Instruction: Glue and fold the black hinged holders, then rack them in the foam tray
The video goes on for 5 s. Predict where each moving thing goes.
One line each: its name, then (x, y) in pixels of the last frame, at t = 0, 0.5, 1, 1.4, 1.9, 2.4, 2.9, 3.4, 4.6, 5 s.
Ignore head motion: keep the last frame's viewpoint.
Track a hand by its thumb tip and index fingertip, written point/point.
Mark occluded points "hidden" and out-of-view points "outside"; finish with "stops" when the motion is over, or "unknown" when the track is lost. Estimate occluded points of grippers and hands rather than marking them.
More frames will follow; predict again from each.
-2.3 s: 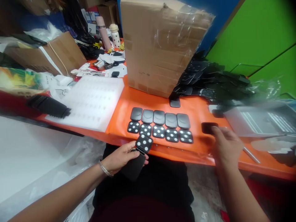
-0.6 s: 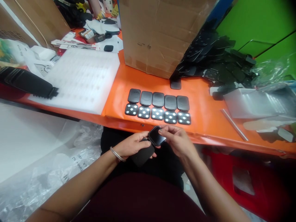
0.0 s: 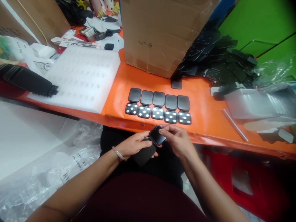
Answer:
black hinged holder: (150, 146) (150, 145) (151, 143) (151, 140) (151, 140) (153, 140) (152, 135) (154, 138) (147, 151) (148, 160)
glossy black square insert: (157, 136) (158, 135) (157, 133) (157, 130) (156, 129) (158, 129) (155, 123) (158, 127) (156, 141) (153, 149)
left hand: (157, 143)/(161, 136) (157, 142)/(160, 139) (157, 140)/(160, 136) (157, 137)/(159, 130) (155, 136)/(158, 127) (157, 137)/(159, 127) (157, 134)/(155, 122) (159, 139)/(158, 127) (155, 144)/(156, 149) (156, 150)/(154, 154)
right hand: (160, 129)/(163, 134) (160, 129)/(164, 133) (160, 128)/(160, 129) (163, 128)/(160, 120) (163, 127)/(160, 119) (164, 127)/(167, 116) (155, 126)/(156, 127) (152, 129)/(153, 129) (160, 136)/(160, 144) (152, 137)/(153, 146)

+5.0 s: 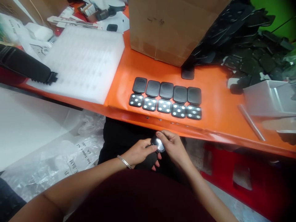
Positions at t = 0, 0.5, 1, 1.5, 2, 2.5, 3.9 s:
black hinged holder: (152, 154) (156, 154) (145, 129) (146, 141) (148, 139) (145, 135) (141, 128)
glossy black square insert: (158, 144) (164, 150) (147, 141) (146, 153) (148, 152) (145, 148) (143, 140)
left hand: (161, 145)/(159, 149) (161, 155)/(163, 153) (142, 104)/(157, 109) (147, 115)/(160, 123) (150, 113)/(162, 122) (144, 110)/(156, 118) (133, 101)/(148, 109)
right hand: (157, 131)/(157, 140) (167, 142)/(166, 149) (150, 146)/(144, 146) (151, 152)/(148, 158) (147, 157)/(144, 152) (140, 147)/(145, 152) (147, 139)/(144, 152)

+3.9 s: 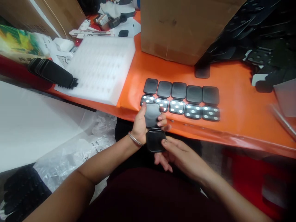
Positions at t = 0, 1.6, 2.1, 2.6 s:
black hinged holder: (154, 128) (6, 63) (34, 65) (73, 75)
glossy black square insert: (156, 141) hidden hidden (92, 79)
left hand: (145, 102)/(161, 109) (0, 64)/outside (30, 64)/(23, 53) (47, 66)/(48, 63)

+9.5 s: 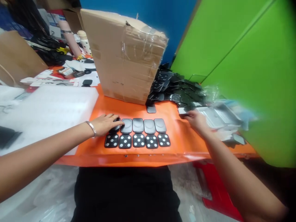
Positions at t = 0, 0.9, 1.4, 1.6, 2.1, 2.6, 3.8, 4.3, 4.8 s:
black hinged holder: (113, 133) (106, 131) (114, 170) (118, 192) (123, 201) (124, 196) (128, 197) (129, 198) (130, 200)
glossy black square insert: (184, 115) (188, 131) (162, 145) (136, 173) (131, 183) (131, 182) (133, 183) (135, 184) (135, 185)
left hand: (109, 126)/(124, 124) (104, 131)/(105, 129) (112, 171)/(119, 158) (122, 187)/(127, 174) (128, 193)/(134, 179) (129, 192)/(134, 178) (133, 195)/(136, 179) (134, 195)/(137, 181) (134, 196)/(138, 182)
right hand: (185, 116)/(184, 114) (192, 132)/(191, 128) (165, 144)/(167, 146) (139, 166)/(144, 170) (133, 176)/(139, 180) (133, 176)/(138, 179) (136, 177)/(139, 183) (136, 177)/(142, 180) (137, 178)/(143, 182)

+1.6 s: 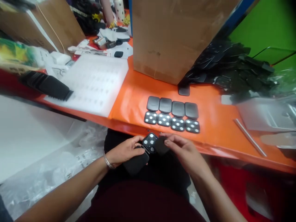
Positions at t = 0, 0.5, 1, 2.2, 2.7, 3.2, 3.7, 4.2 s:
black hinged holder: (142, 154) (145, 162) (146, 160) (149, 162) (149, 163) (150, 164) (150, 164) (148, 161)
glossy black square insert: (161, 146) (154, 152) (154, 151) (155, 153) (157, 154) (157, 155) (157, 155) (154, 152)
left hand: (148, 152)/(151, 144) (151, 159)/(156, 150) (151, 158)/(156, 149) (154, 162)/(157, 151) (155, 162)/(157, 153) (155, 163)/(158, 154) (154, 164)/(158, 154) (151, 151)/(149, 157)
right hand: (167, 140)/(169, 146) (158, 147)/(162, 152) (158, 147)/(160, 151) (159, 149)/(160, 154) (159, 149)/(163, 153) (160, 150)/(164, 155) (159, 150)/(165, 157) (157, 149)/(160, 154)

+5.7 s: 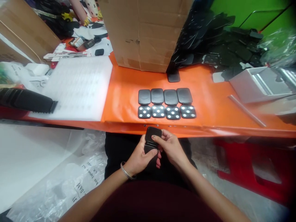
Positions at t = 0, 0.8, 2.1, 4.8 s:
black hinged holder: (152, 147) (140, 158) (142, 160) (26, 101)
glossy black square insert: (154, 136) (148, 151) (151, 154) hidden
left hand: (160, 149)/(154, 135) (148, 160)/(148, 153) (148, 165)/(149, 159) (23, 79)/(18, 72)
right hand: (151, 135)/(156, 137) (148, 140)/(152, 150) (151, 142)/(153, 156) (140, 146)/(141, 151)

